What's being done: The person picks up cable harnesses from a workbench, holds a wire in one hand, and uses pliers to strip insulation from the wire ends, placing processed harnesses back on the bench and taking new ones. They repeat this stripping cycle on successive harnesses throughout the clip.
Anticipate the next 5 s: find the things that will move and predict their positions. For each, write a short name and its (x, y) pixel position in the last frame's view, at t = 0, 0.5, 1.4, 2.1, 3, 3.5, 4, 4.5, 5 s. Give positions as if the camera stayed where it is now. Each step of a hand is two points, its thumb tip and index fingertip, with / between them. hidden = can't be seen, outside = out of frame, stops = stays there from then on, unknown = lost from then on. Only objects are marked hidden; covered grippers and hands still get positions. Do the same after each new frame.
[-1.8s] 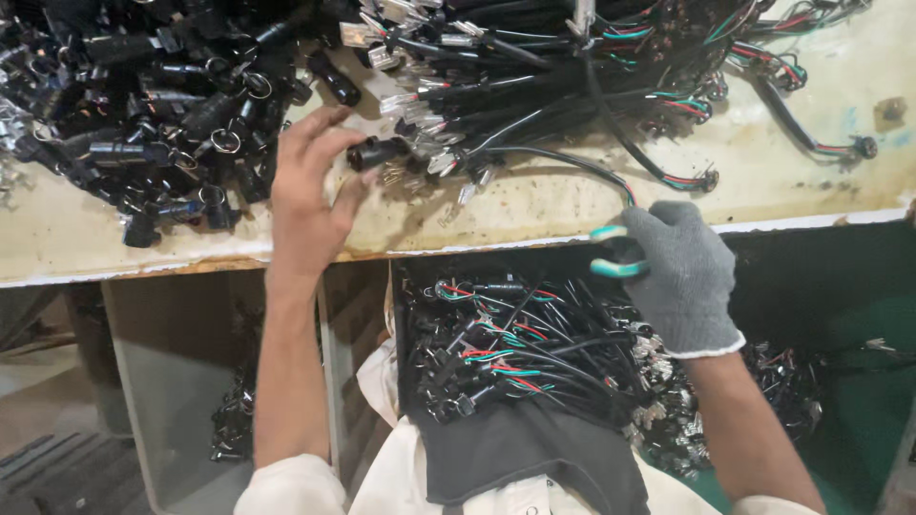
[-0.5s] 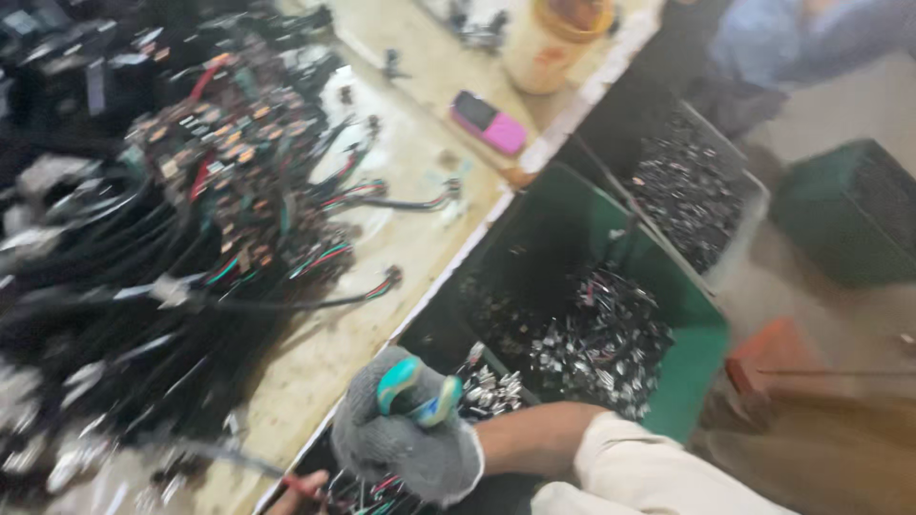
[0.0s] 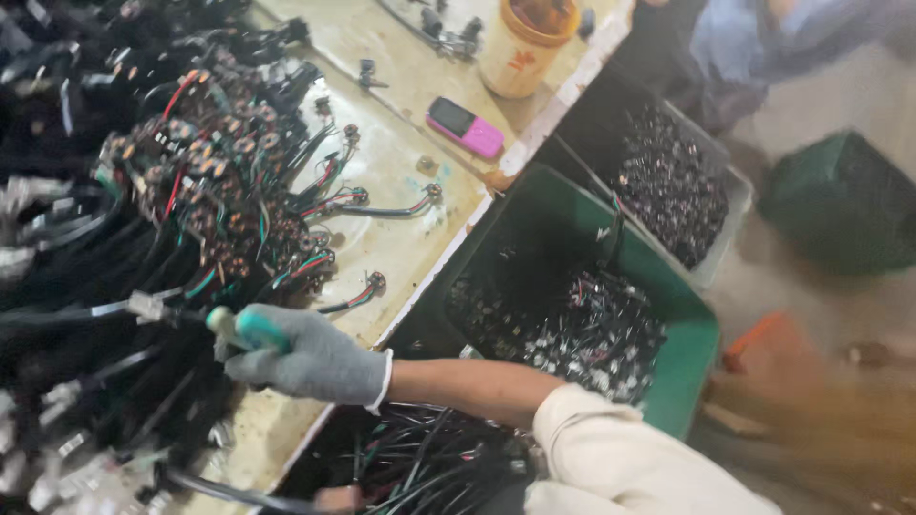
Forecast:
teal-handled pliers: (246, 333) (296, 331) (361, 328) (402, 392) (352, 346) (301, 282) (366, 340) (351, 314) (380, 387)
black cable harness: hidden hidden (249, 320) (232, 389) (207, 481) hidden hidden hidden hidden
black cable harness: hidden hidden hidden hidden hidden hidden (259, 349) (267, 366) outside
left hand: (295, 432)/(282, 412) outside outside outside/(285, 499) outside/(295, 473) outside (31, 511)/(2, 465) outside/(261, 477) (324, 499)/(304, 472)
right hand: (243, 366)/(239, 353) (754, 134)/(744, 143) (351, 340)/(341, 322) (335, 422)/(349, 418) (314, 435)/(327, 412) (299, 279)/(260, 276) (345, 350)/(327, 337) (314, 377)/(306, 364) (309, 471)/(318, 464)

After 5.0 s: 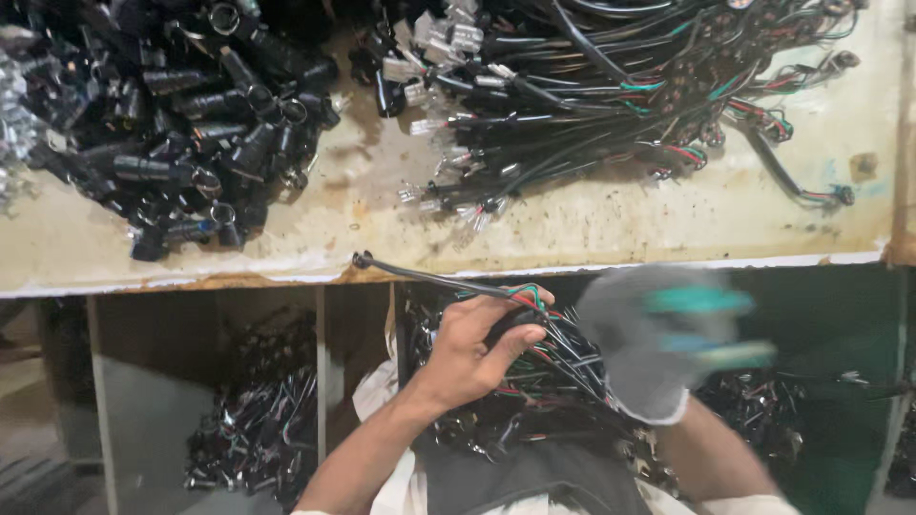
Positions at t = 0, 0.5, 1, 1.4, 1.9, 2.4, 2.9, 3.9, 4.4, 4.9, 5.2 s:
teal-handled pliers: (690, 326) (679, 226) (640, 208) stops
bunch of wired ignition switches: (544, 386) (544, 386) (544, 386) (555, 392) (543, 380) (542, 377) (534, 373) (538, 365) (558, 345) (552, 333) (514, 341)
black ignition switch barrel: (511, 325) (535, 331) hidden hidden hidden hidden hidden hidden hidden hidden hidden
black cable harness: (444, 280) (492, 256) hidden hidden hidden hidden hidden hidden hidden hidden hidden
left hand: (541, 339)/(542, 307) (536, 368)/(547, 306) (556, 394)/(534, 338) (565, 471)/(570, 368) (543, 443)/(596, 364) (543, 406)/(582, 302) (545, 409)/(564, 327) (583, 375)/(588, 342) (583, 365)/(618, 322) (575, 360)/(645, 283) (580, 366)/(630, 264)
right hand: (603, 329)/(613, 331) (625, 235)/(633, 216) (597, 312)/(580, 289) (600, 348)/(599, 335) (540, 232)/(547, 196) (592, 353)/(588, 327) (567, 301)/(586, 295) (586, 372)/(621, 318) (542, 324)/(567, 293) (531, 327)/(548, 293) (497, 325)/(507, 287)

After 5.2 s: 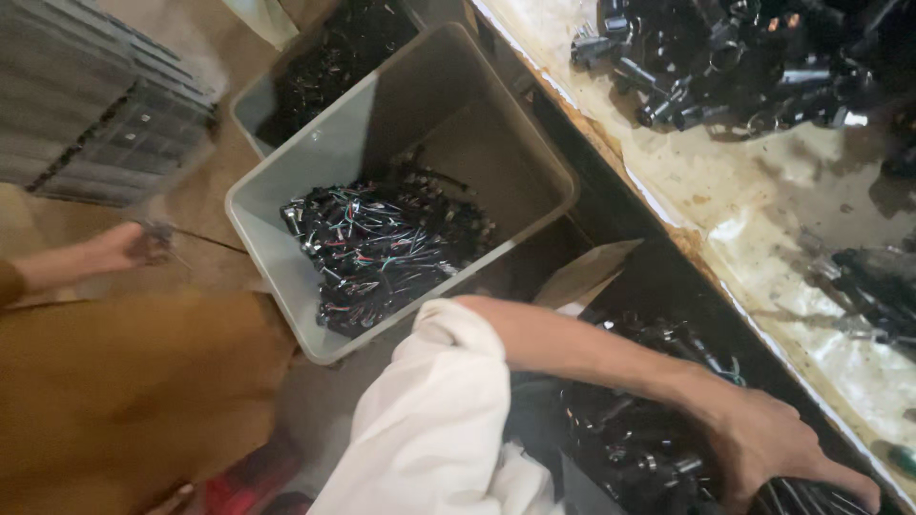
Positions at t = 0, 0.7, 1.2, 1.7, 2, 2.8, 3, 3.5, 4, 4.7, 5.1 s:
teal-handled pliers: (900, 458) (900, 458) (900, 458) (900, 458) outside outside (853, 467) outside outside outside outside
bunch of wired ignition switches: (687, 436) (503, 169) (364, 199) (399, 224) stops
bundle of black cable harnesses: (873, 293) (873, 293) (873, 293) (873, 293) (873, 293) (873, 293) (873, 293) outside outside outside outside
left hand: outside (481, 185)/(417, 125) (429, 125)/(404, 119) (557, 218)/(560, 217) (672, 290)/(684, 277) outside outside (905, 333)/outside (811, 319)/outside (853, 369)/outside (833, 341)/(910, 345)
right hand: (689, 410)/(736, 397) (505, 200)/(523, 157) (444, 292)/(439, 247) (778, 426)/(784, 421) (888, 403)/outside outside outside outside outside outside (872, 497)/outside

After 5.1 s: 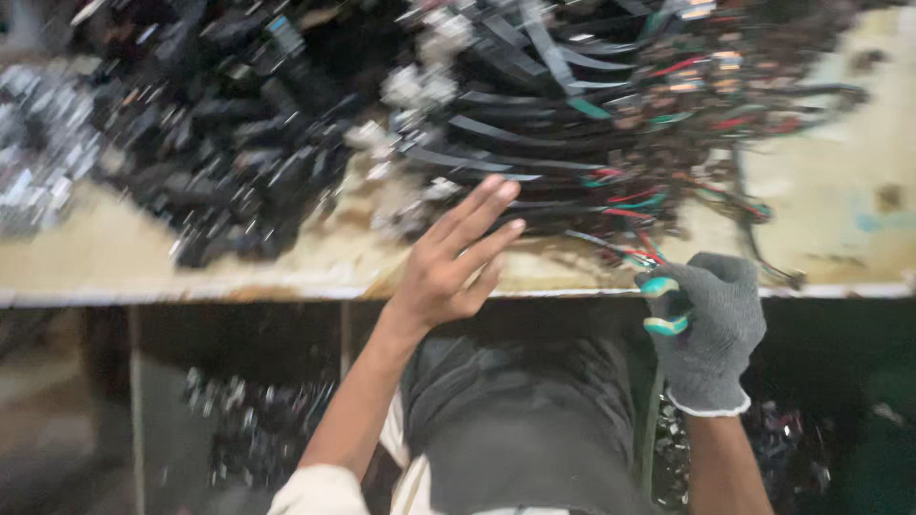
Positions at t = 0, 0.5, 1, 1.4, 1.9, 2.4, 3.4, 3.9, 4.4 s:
teal-handled pliers: (664, 305) (604, 276) (669, 316) (630, 335) (752, 374) (636, 276) (680, 250) (840, 190) (840, 190)
black ignition switch barrel: hidden (260, 178) (526, 332) (542, 346) (539, 351) (535, 357) (477, 348) (462, 361) (462, 361)
black cable harness: hidden (522, 216) (565, 246) (533, 243) (543, 257) (512, 244) (555, 400) (564, 353) (564, 353)
left hand: (493, 255)/(513, 226) (308, 194)/(271, 173) (522, 341)/(538, 311) (560, 362)/(567, 320) (564, 371)/(568, 333) (557, 375)/(557, 341) (454, 368)/(493, 347) (403, 277)/(402, 272) (422, 251)/(420, 238)
right hand: (635, 289)/(653, 267) (624, 288)/(633, 257) (620, 308)/(631, 309) (583, 351)/(581, 337) (648, 368)/(649, 369) (597, 304)/(603, 295) (670, 253)/(693, 225) unknown

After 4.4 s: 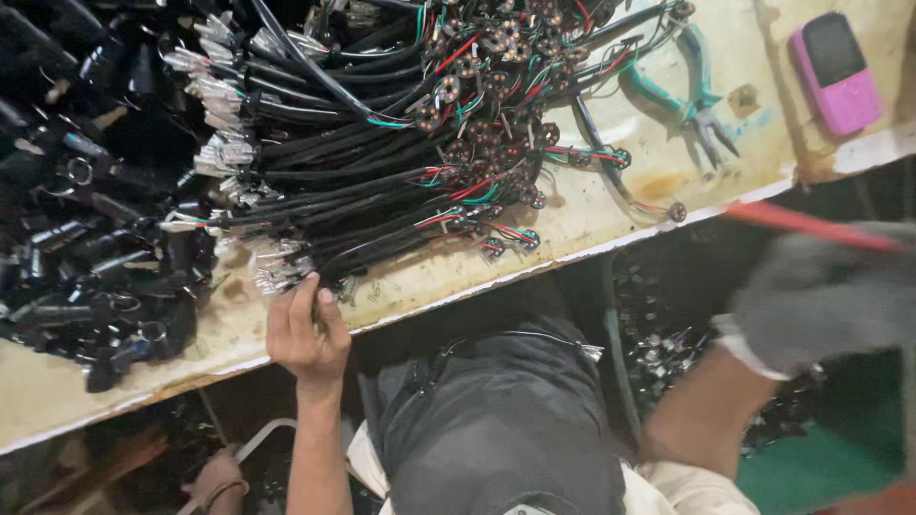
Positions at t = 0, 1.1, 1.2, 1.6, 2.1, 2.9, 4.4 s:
teal-handled pliers: (690, 103) (690, 103) (690, 103) (690, 103) (690, 103) (690, 103) (455, 220)
red-handled brush: (816, 227) (556, 168) (543, 166) (545, 151) (600, 142) hidden hidden
left hand: (321, 289)/(312, 278) (323, 284)/(318, 272) (324, 284)/(319, 272) (329, 284)/(321, 270) (327, 284)/(321, 268) (326, 286)/(322, 274) (221, 273)/(196, 262)
right hand: (860, 209)/(892, 216) (657, 192)/(654, 183) (651, 192)/(649, 180) (679, 166)/(676, 163) (699, 147)/(698, 136) unknown

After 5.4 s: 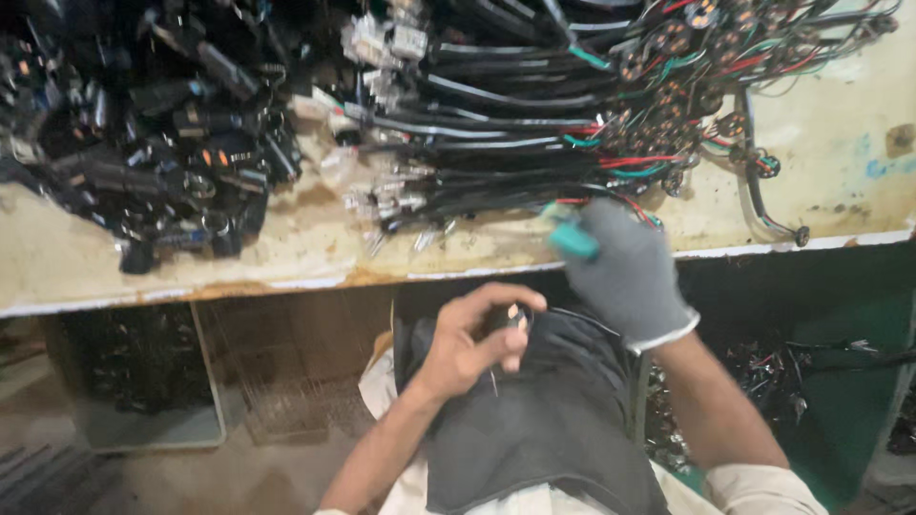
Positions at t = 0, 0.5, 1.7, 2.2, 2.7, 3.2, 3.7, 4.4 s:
teal-handled pliers: (571, 232) (598, 285) (593, 257) (555, 242) (577, 350) (727, 321) (700, 233) (679, 230)
black ignition switch barrel: (504, 323) (513, 312) (464, 329) hidden hidden hidden hidden hidden
black cable harness: (494, 212) (439, 259) (572, 323) (572, 323) hidden hidden hidden hidden
black ignition switch barrel: hidden hidden hidden (454, 291) (502, 321) (507, 347) (552, 370) (493, 330)
black cable harness: hidden hidden hidden (470, 215) (434, 260) (431, 278) (493, 268) (586, 345)
left hand: (523, 337)/(537, 303) (534, 326)/(533, 292) (275, 157)/(293, 145) (453, 320)/(457, 263) (525, 329)/(531, 299) (529, 364)/(526, 324) (574, 396)/(557, 288) (502, 343)/(522, 292)
right hand: (557, 241)/(575, 233) (568, 291)/(565, 283) (578, 259)/(589, 220) (569, 252)/(567, 226) (543, 334)/(547, 320) (669, 326)/(645, 338) (693, 277)/(684, 280) (640, 221)/(659, 199)

